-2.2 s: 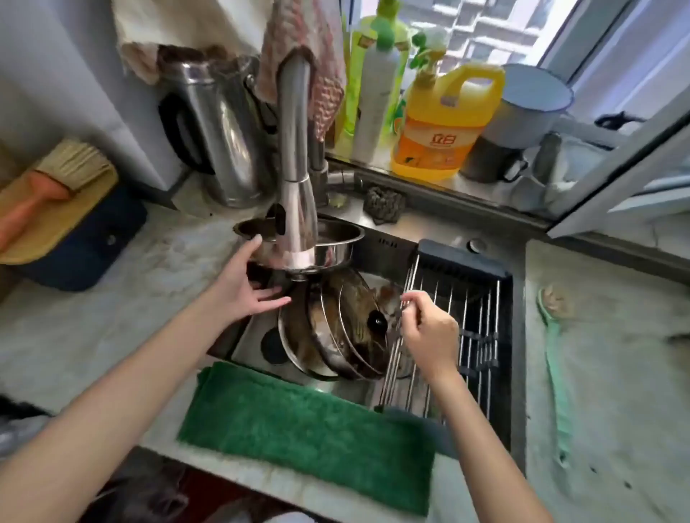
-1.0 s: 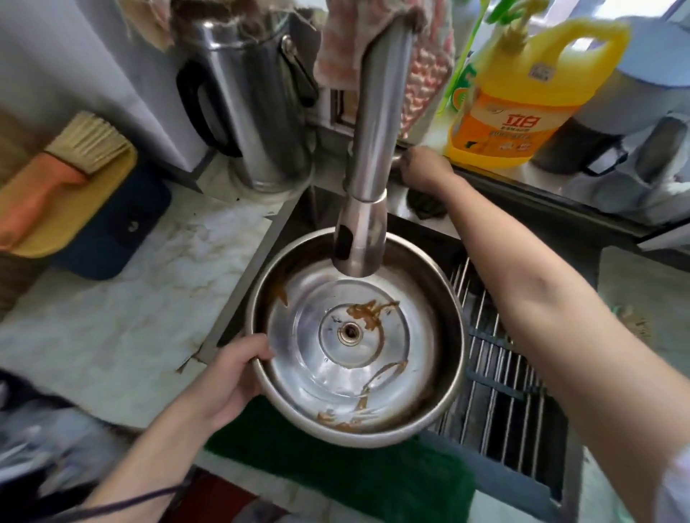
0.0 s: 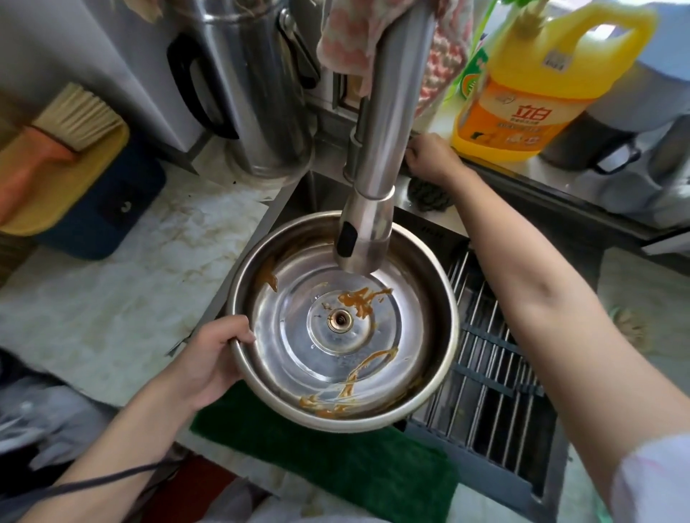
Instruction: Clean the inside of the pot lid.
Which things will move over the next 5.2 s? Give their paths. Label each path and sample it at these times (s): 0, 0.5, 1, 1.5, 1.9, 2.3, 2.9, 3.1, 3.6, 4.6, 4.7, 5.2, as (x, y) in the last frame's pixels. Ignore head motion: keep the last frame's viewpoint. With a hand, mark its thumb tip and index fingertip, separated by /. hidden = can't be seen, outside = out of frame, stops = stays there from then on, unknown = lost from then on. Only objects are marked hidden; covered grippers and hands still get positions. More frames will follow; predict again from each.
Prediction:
round stainless steel pot lid: (342, 321) (333, 324) (331, 329) (334, 328) (339, 330) (336, 324) (324, 335) (323, 336) (326, 339) (339, 350) (334, 346) (320, 339)
mint green long-handled dish brush: (629, 330) (629, 330) (629, 330) (629, 330) (629, 330) (629, 330) (629, 330) (629, 330) (629, 330) (568, 407) (554, 399) (391, 304)
left hand: (263, 348)/(293, 338) (244, 349)/(281, 332) (242, 355)/(278, 336) (247, 356)/(280, 343) (253, 352)/(282, 337) (256, 349)/(285, 333) (244, 365)/(276, 332) (245, 370)/(273, 340) (251, 367)/(284, 349) (268, 363)/(302, 344) (262, 358)/(295, 343) (244, 347)/(279, 335)
right hand: (412, 152)/(417, 167) (413, 151)/(417, 166) (415, 152)/(419, 166) (413, 151)/(417, 165) (411, 150)/(413, 164) (409, 157)/(413, 157) (404, 161)/(408, 155) (404, 161)/(409, 155) (402, 146)/(422, 132) (574, 382)/(594, 363) (559, 362)/(565, 337) (355, 284)/(331, 257)

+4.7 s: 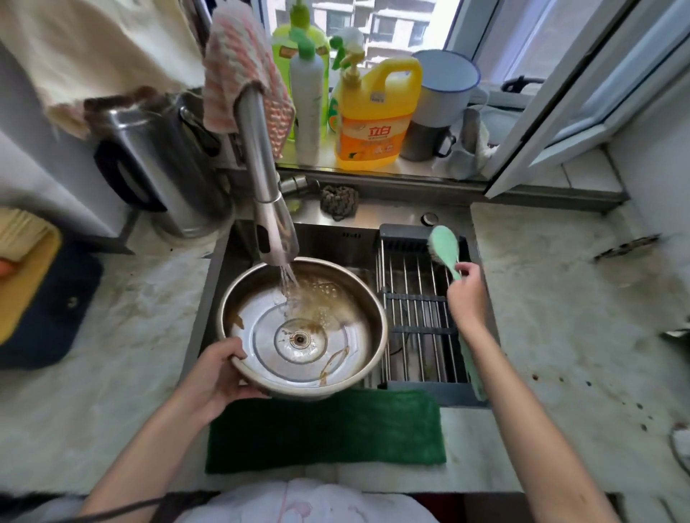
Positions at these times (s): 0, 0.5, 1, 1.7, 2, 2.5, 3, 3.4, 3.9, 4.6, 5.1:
round stainless steel pot lid: (302, 329) (290, 328) (269, 307) (279, 299) (288, 306) (307, 318) (316, 326) (313, 320) (294, 311) (254, 265) (250, 258)
mint green long-handled dish brush: (459, 302) (323, 268) (314, 222) (313, 277) (313, 282) (317, 227) (296, 266) (307, 257) (320, 267) (360, 276) (338, 319)
left hand: (250, 356)/(272, 342) (233, 352)/(257, 342) (218, 335)/(233, 316) (234, 343)/(259, 317) (247, 350)/(266, 328) (249, 362)/(278, 343) (247, 354)/(277, 345) (250, 349)/(280, 340) (237, 341)/(264, 333) (222, 319)/(216, 274) (241, 305)/(201, 264)
right hand: (461, 284)/(459, 266) (301, 282)/(276, 269) (322, 251)/(309, 255) (281, 305)/(269, 304) (282, 298)/(272, 296) (317, 261)/(293, 265) (300, 293)/(258, 278) (306, 282)/(259, 275) (297, 274)/(273, 260) (324, 275)/(299, 254) (293, 312)/(281, 307)

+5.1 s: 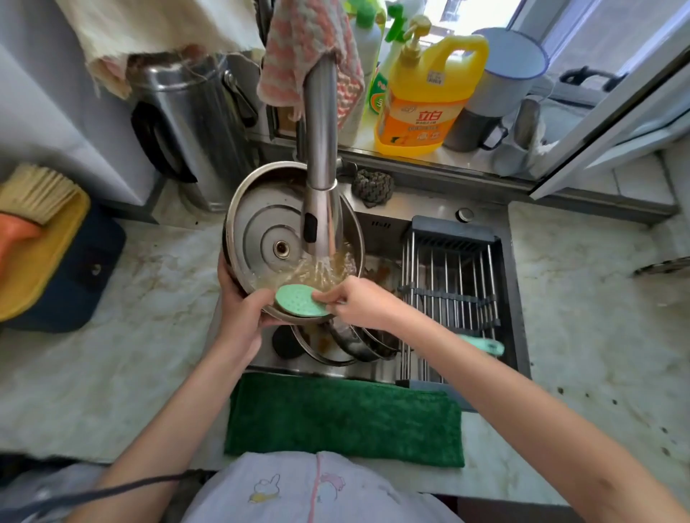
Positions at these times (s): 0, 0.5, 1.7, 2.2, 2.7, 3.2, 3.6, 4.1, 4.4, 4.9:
round stainless steel pot lid: (290, 244) (286, 234) (297, 256) (303, 247) (325, 270) (317, 300) (319, 296) (312, 290) (307, 266) (315, 263)
mint green long-handled dish brush: (388, 322) (370, 317) (421, 233) (413, 302) (432, 215) (402, 219) (386, 205) (416, 208) (469, 278) (469, 274)
left hand: (278, 293)/(238, 245) (281, 284)/(227, 235) (260, 290)/(256, 251) (287, 281)/(244, 228) (285, 301)/(284, 264) (269, 333)/(284, 323) (265, 329)/(282, 319) (264, 328)/(283, 315) (271, 308)/(278, 283) (287, 302)/(270, 257)
right hand: (327, 303)/(314, 296) (324, 296)/(313, 296) (361, 232)/(338, 212) (337, 301)/(336, 302) (373, 224)/(350, 209) (367, 253)/(345, 249) (358, 244)/(347, 243) (361, 242)/(343, 234) (381, 272)/(381, 265) (388, 269)/(387, 263)

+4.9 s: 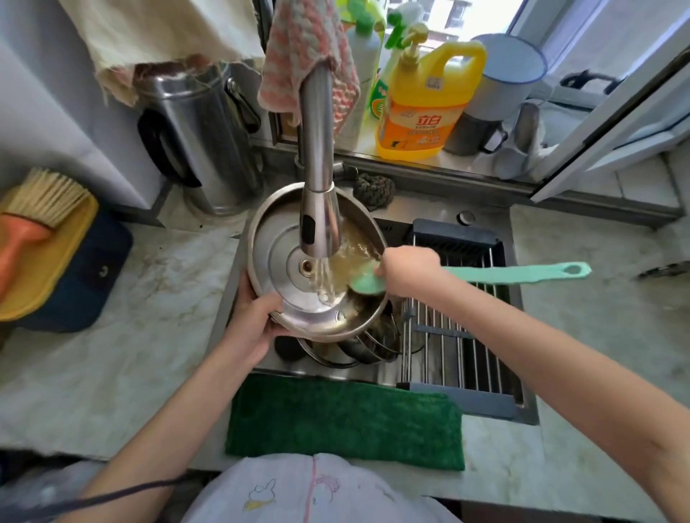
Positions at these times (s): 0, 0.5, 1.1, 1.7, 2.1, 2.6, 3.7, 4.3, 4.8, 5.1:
round stainless steel pot lid: (315, 264) (332, 277) (365, 281) (365, 291) (378, 269) (396, 271) (512, 249) (411, 248) (331, 264) (323, 237)
mint green long-handled dish brush: (469, 276) (423, 355) (432, 352) (448, 344) (440, 331) (440, 348) (570, 252) (475, 311) (442, 282) (398, 335)
left hand: (287, 302)/(271, 258) (285, 314)/(302, 293) (364, 293)/(382, 262) (366, 284)/(364, 264) (345, 313)/(346, 314) (369, 290)/(374, 316) (329, 315)/(353, 328) (356, 306)/(341, 287) (300, 319)/(301, 297) (286, 288)/(273, 255)
right hand: (388, 271)/(387, 265) (384, 285)/(389, 297) (424, 296)/(429, 298) (428, 288)/(429, 290) (435, 272)/(434, 280) (447, 300)/(444, 302) (567, 268)/(589, 249) (477, 264)/(468, 260) (398, 260)/(395, 219) (331, 304)/(319, 295)

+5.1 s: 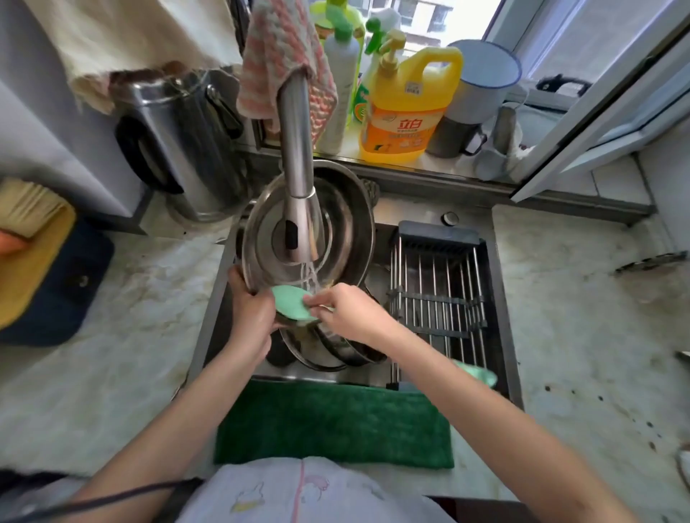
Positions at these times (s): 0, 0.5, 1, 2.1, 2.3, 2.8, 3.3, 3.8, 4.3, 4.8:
round stainless steel pot lid: (306, 243) (298, 239) (287, 257) (311, 282) (311, 282) (308, 276) (295, 265) (283, 263) (281, 261) (287, 269)
mint green long-handled dish brush: (383, 338) (352, 336) (408, 204) (380, 294) (385, 299) (361, 319) (371, 338) (431, 292) (424, 296) (424, 298)
left hand: (270, 295)/(256, 262) (268, 300)/(245, 262) (249, 310)/(242, 276) (269, 335)/(285, 312) (274, 336)/(290, 314) (266, 333)/(284, 311) (267, 329)/(280, 304) (262, 330)/(247, 289) (263, 325)/(249, 291) (250, 322)/(254, 289)
right hand: (316, 310)/(304, 301) (314, 311)/(306, 304) (350, 212)/(324, 192) (320, 299)/(303, 297) (326, 277)/(310, 266) (303, 304)/(285, 298) (307, 311)/(294, 299) (367, 272)/(359, 263) (358, 279)/(348, 271) (346, 291)/(353, 288)

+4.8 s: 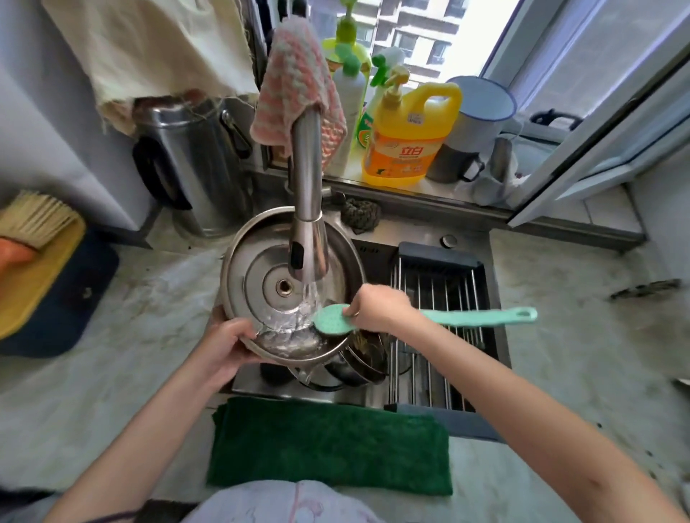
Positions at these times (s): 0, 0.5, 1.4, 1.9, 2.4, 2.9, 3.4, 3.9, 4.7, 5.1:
round stainless steel pot lid: (291, 286) (304, 289) (342, 279) (369, 294) (371, 290) (375, 309) (343, 336) (300, 329) (298, 311) (326, 300)
mint green long-handled dish brush: (425, 318) (367, 324) (413, 337) (434, 310) (441, 304) (464, 310) (437, 319) (378, 357) (375, 349) (392, 346)
left hand: (253, 338)/(257, 305) (260, 341)/(280, 319) (306, 326)/(256, 278) (344, 292)/(327, 262) (323, 307)/(324, 272) (327, 269)/(306, 281) (307, 322)/(285, 304) (279, 313)/(265, 268) (328, 305)/(331, 261) (338, 360)/(365, 329)
right hand: (348, 309)/(355, 306) (294, 328)/(290, 326) (407, 277)/(401, 284) (417, 253)/(417, 278) (422, 248)/(424, 272) (438, 285)/(451, 292) (405, 302)/(412, 304) (361, 321)/(366, 322) (364, 313)/(362, 315) (383, 295)/(381, 300)

